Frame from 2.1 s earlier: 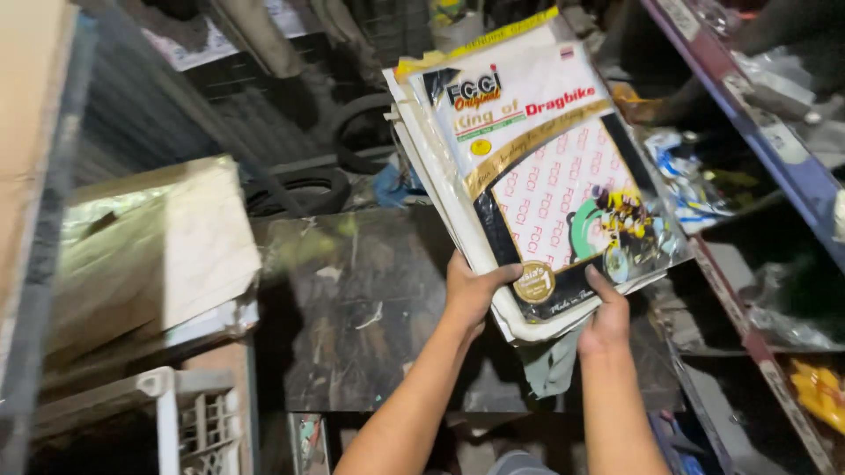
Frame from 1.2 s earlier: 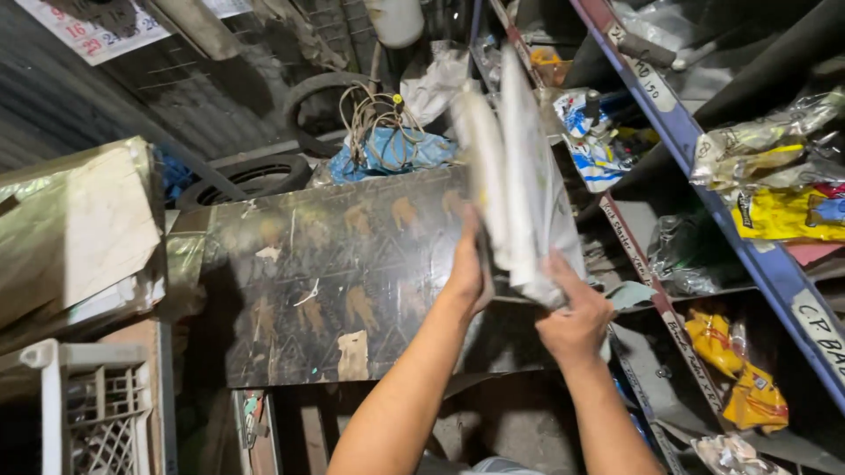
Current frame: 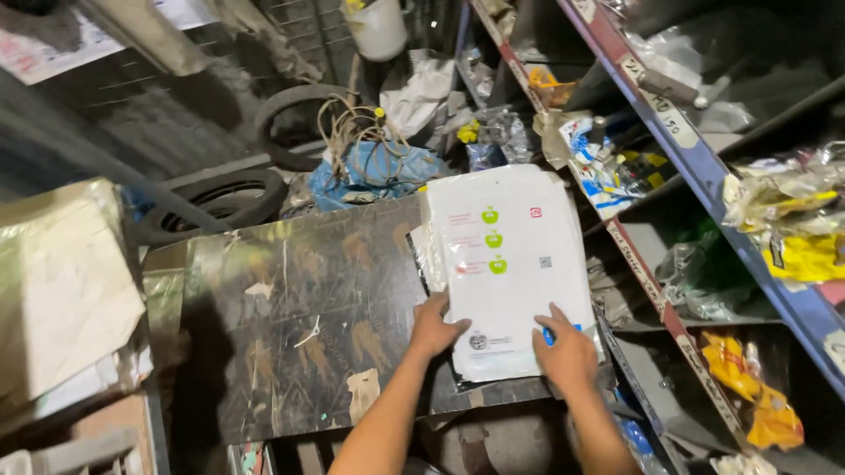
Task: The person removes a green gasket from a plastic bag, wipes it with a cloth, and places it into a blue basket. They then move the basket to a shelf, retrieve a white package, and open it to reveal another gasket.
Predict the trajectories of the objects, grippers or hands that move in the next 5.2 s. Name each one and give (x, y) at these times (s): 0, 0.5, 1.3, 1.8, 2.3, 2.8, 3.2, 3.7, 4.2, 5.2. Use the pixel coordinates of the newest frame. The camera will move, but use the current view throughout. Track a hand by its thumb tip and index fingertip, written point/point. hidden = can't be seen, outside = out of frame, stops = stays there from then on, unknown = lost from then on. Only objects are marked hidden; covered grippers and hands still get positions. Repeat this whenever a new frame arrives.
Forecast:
grey-green cloth: (568, 346) (542, 275) (473, 224) (504, 246) (555, 290) (530, 331) (575, 328) (511, 276) (488, 253) (537, 302)
left hand: (464, 326)/(449, 292) (500, 330)/(497, 290) (518, 307)/(491, 269) (519, 306)/(499, 276) (475, 320)/(445, 293) (468, 321)/(462, 311) (482, 326)/(480, 319) (492, 324)/(479, 319) (491, 327)/(481, 322) (485, 323)/(478, 316)
right hand: (537, 336)/(538, 322) (532, 280)/(535, 267) (461, 242)/(451, 222) (498, 275)/(481, 257) (530, 303)/(543, 283) (515, 346)/(527, 324) (543, 342)/(543, 325) (501, 303)/(500, 302) (476, 278)/(463, 263) (516, 325)/(518, 292)

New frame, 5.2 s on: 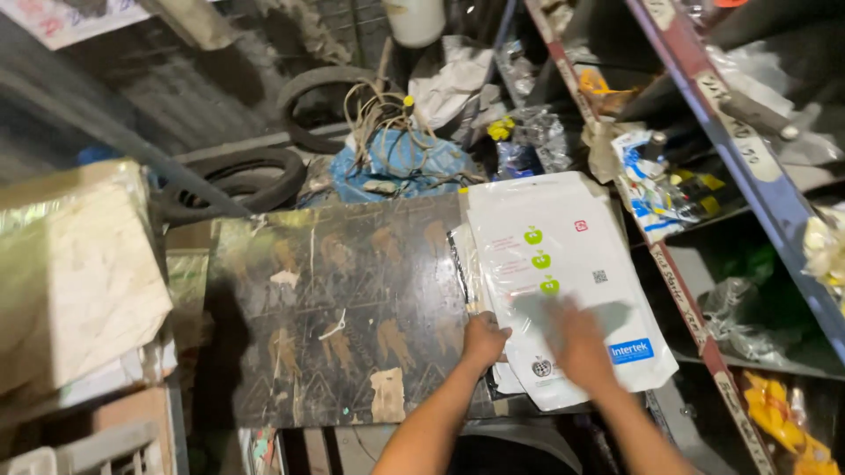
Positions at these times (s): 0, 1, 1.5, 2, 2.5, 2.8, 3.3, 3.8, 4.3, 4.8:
white gasket packet with green apple logo: (568, 293) (554, 305) (561, 280) (510, 307) (503, 299) stops
grey-green cloth: (568, 318) (613, 307) (682, 321) (534, 313) (454, 290) (543, 226) (506, 264) (570, 247) (506, 339) (453, 347)
left hand: (509, 333)/(501, 324) (510, 336)/(505, 330) (604, 360)/(609, 350) (516, 384)/(522, 330) (514, 379)/(514, 333) (514, 381)/(522, 324) (424, 370)/(419, 321) (426, 361)/(416, 312) (423, 345)/(419, 325) (423, 341)/(421, 319)
right hand: (544, 339)/(549, 305) (620, 327)/(616, 304) (696, 335)/(705, 305) (538, 338)/(535, 310) (463, 307)/(452, 293) (526, 255)/(529, 230) (492, 279)/(502, 263) (536, 278)/(554, 252) (493, 358)/(498, 334) (453, 376)/(448, 356)

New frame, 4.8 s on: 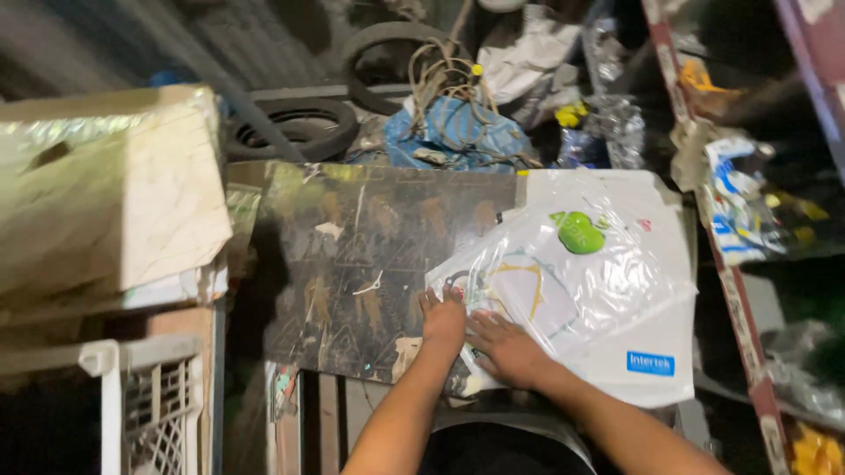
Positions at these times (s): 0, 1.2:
grey-green cloth: (486, 325) (614, 271)
left hand: (454, 315)/(454, 293) (460, 335)/(436, 268)
right hand: (482, 352)/(479, 332) (584, 298)/(605, 268)

